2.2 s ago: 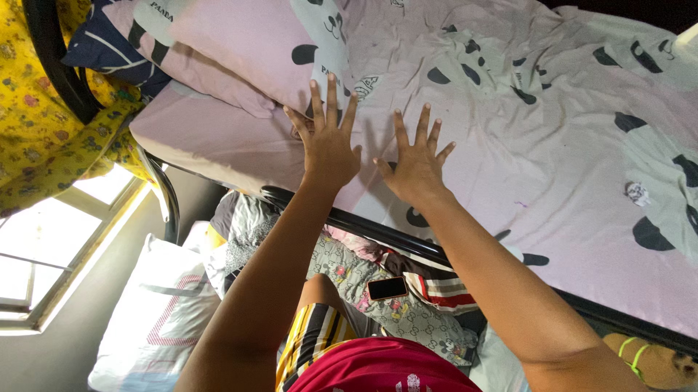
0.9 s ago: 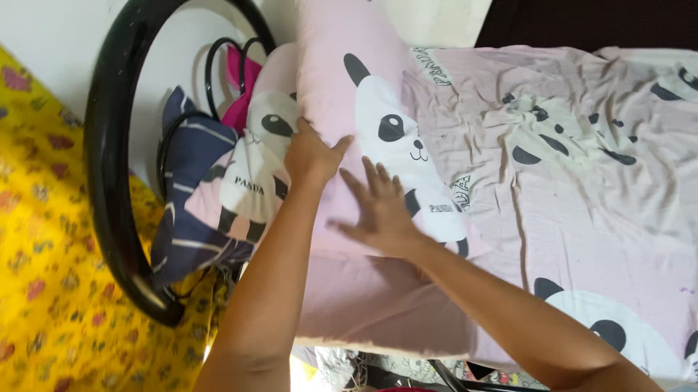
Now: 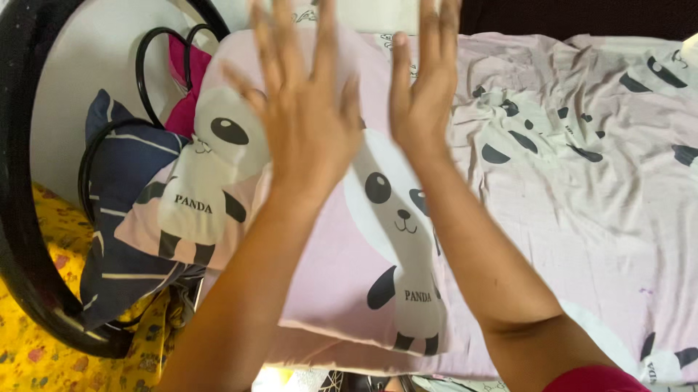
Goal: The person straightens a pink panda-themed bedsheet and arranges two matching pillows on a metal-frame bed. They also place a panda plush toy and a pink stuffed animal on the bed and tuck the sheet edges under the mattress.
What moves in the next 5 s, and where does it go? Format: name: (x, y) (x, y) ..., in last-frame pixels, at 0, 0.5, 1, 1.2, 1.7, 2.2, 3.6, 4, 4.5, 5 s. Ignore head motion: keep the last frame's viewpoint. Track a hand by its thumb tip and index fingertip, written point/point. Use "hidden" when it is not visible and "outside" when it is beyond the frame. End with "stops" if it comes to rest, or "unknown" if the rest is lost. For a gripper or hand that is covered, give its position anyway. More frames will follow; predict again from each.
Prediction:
pink pillow with centered panda: (360, 201) (360, 201) (452, 195) (544, 190) (562, 171) stops
small pink patterned cloth: (418, 284) (418, 284) (418, 284) (418, 284) (403, 269) (387, 175) outside outside outside outside
left hand: (347, 109)/(319, 36) (362, 119)/(317, 77) (417, 117)/(393, 113) (438, 162)/(430, 134) (400, 259)/(401, 237) (375, 170)/(380, 167) outside outside outside outside
right hand: (395, 85)/(415, 53) (386, 163)/(394, 139) (535, 137)/(553, 126) (631, 129)/(649, 121) (400, 139)/(395, 121) (405, 151)/(403, 146) outside outside outside outside

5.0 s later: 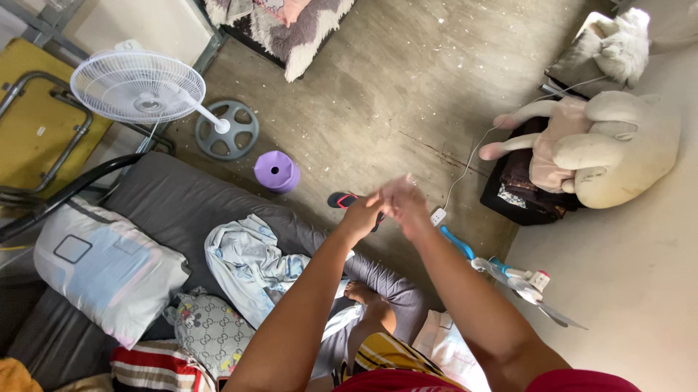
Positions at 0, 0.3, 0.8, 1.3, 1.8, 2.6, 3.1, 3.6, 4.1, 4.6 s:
small pink patterned cloth: (395, 193) (401, 173) hidden hidden hidden hidden hidden hidden hidden hidden
crumpled white wrapper: hidden hidden hidden outside outside outside outside outside (172, 235) hidden
left hand: (382, 203)/(382, 197) (365, 187)/(366, 177) outside outside outside outside outside outside (232, 201)/(227, 183) (336, 199)/(339, 178)
right hand: (392, 192)/(388, 193) (376, 176)/(369, 180) outside outside outside outside outside outside (198, 219)/(190, 205) (323, 196)/(318, 163)

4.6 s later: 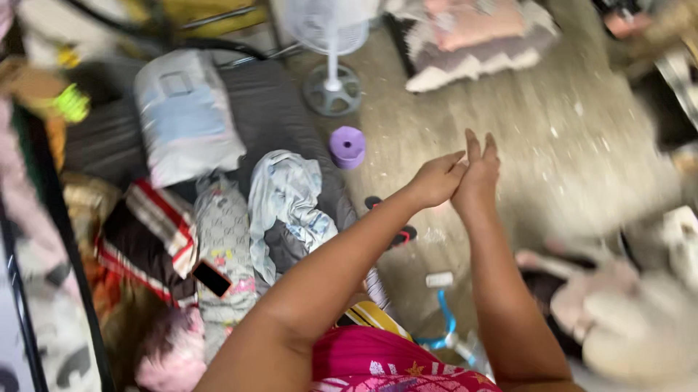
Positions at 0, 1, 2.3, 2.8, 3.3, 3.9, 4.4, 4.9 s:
left hand: (465, 167)/(465, 155) outside outside outside outside outside outside outside
right hand: (459, 159)/(467, 133) outside unknown

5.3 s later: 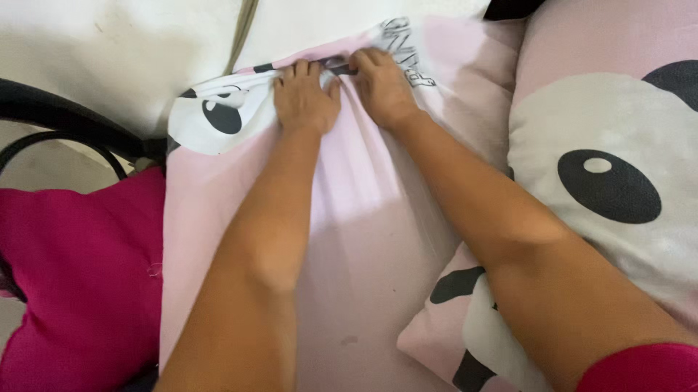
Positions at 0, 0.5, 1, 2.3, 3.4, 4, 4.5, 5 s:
pink panda bedsheet: (365, 234) (361, 235) (339, 248) outside (294, 360) (305, 322) (317, 294) outside
left hand: (338, 83)/(318, 66) (317, 73)/(299, 87) (252, 74)/(256, 83) (153, 278)/(179, 179) (67, 181)/(110, 174) (181, 164)/(156, 122) (294, 107)/(278, 91) (235, 189)/(229, 156)
right hand: (370, 74)/(363, 56) (329, 76)/(341, 81) (330, 62)/(328, 63) (292, 169)/(283, 97) (135, 86)/(216, 102) (252, 206)/(244, 156) (314, 88)/(327, 82) (342, 173)/(339, 142)

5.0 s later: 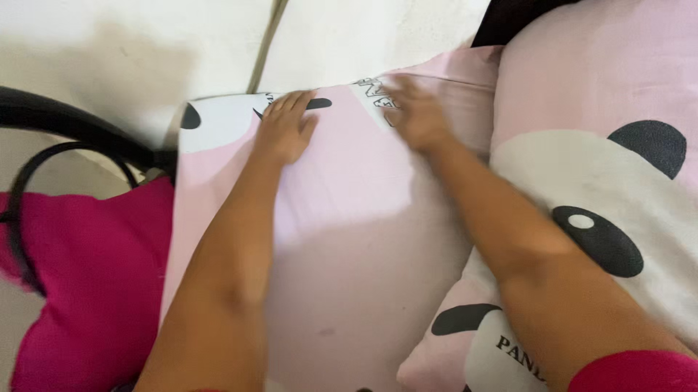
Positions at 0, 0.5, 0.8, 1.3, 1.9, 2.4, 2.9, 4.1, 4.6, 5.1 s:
pink pillow with off-center panda: (611, 218) (611, 218) (611, 218) (611, 218) (611, 218) (611, 218) (676, 281) outside outside outside
pink panda bedsheet: (354, 245) (354, 245) (354, 245) outside outside hidden hidden hidden hidden hidden
left hand: (312, 116)/(308, 94) (223, 331)/(190, 295) outside outside outside outside outside/(511, 347) outside outside outside
right hand: (387, 112)/(386, 91) (312, 305)/(324, 262) outside outside outside outside outside outside (431, 369)/(473, 317) outside/(427, 355)

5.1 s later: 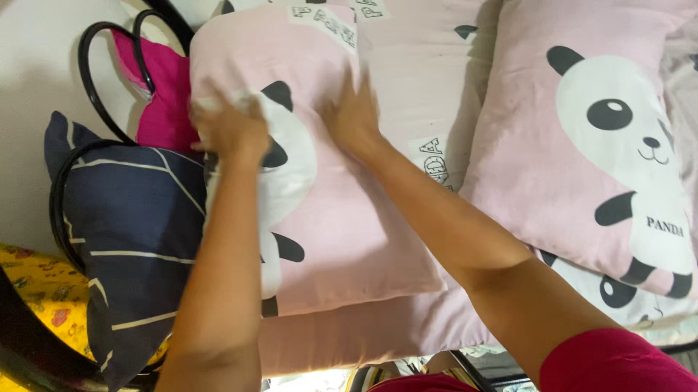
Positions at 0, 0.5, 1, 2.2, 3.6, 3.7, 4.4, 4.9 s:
pink pillow with centered panda: (589, 131) (589, 131) (589, 131) (589, 131) (288, 197) (283, 211) (304, 297) (304, 297)
pink pillow with off-center panda: (305, 163) (306, 199) (306, 199) (306, 199) (306, 199) (306, 199) (306, 199) hidden
left hand: (261, 105)/(213, 84) (296, 64)/(272, 28) (289, 82)/(262, 42) (575, 209)/(554, 156) (200, 199)/(140, 218) (193, 207)/(137, 224) (193, 131)/(83, 87) (253, 103)/(220, 58)
right hand: (324, 105)/(351, 69) (307, 42)/outside (305, 94)/(309, 55) (589, 202)/(617, 168) (342, 204)/(353, 186) (333, 214)/(344, 199) (345, 141)/(421, 73) (269, 123)/(274, 80)

